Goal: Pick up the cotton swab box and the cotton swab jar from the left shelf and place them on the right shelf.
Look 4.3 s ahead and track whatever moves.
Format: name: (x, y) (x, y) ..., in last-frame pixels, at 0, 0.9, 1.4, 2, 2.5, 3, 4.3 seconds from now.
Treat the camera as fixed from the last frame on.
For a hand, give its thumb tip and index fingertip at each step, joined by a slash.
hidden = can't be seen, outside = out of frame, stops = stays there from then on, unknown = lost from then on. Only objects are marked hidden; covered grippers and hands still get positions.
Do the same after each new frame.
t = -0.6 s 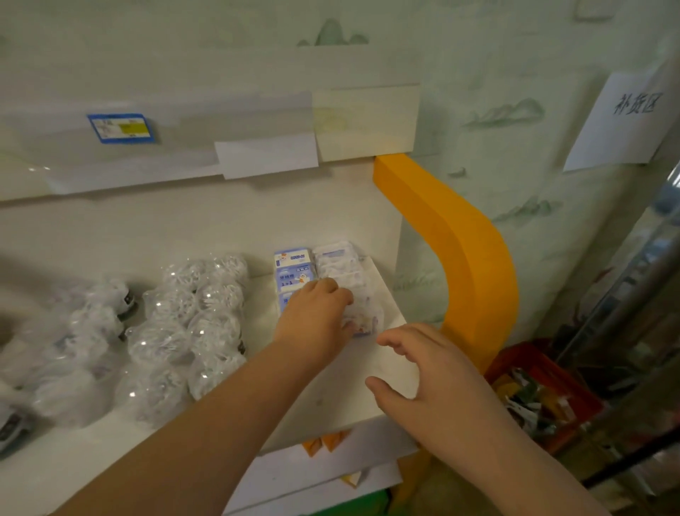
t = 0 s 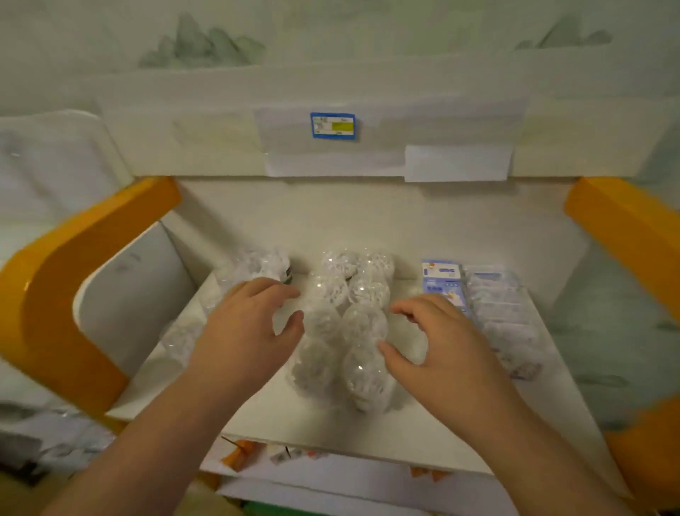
clear round cotton swab jar with dark label: (183, 340) (183, 340) (195, 337) (209, 333) (199, 331) stops
left hand: (299, 312)/(300, 294) (232, 287)/(233, 272) (197, 313)/(191, 280) (208, 338)/(200, 296) (306, 296)/(306, 257) (342, 314)/(327, 265) (322, 374)/(327, 308)
right hand: (382, 347)/(386, 313) (237, 299)/(250, 274) (208, 320)/(222, 287) (212, 344)/(222, 305) (351, 288)/(371, 261) (351, 305)/(371, 270) (387, 385)/(399, 331)

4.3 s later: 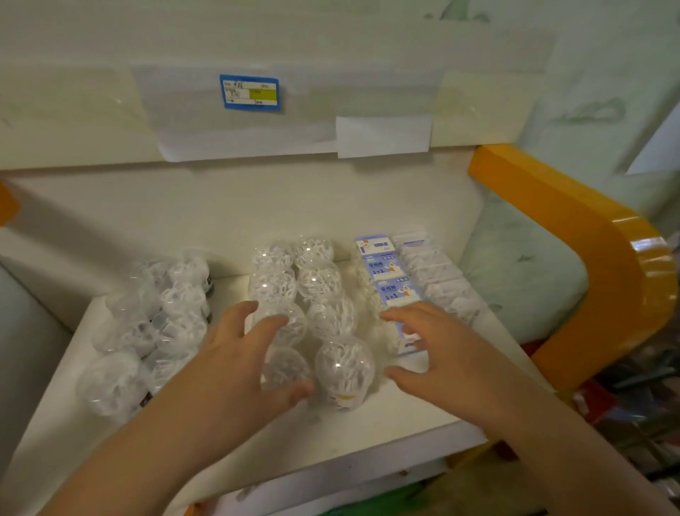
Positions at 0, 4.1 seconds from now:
left hand: (316, 385)/(294, 310) (386, 284)/(383, 277)
right hand: (384, 373)/(377, 315) (443, 305)/(449, 257)

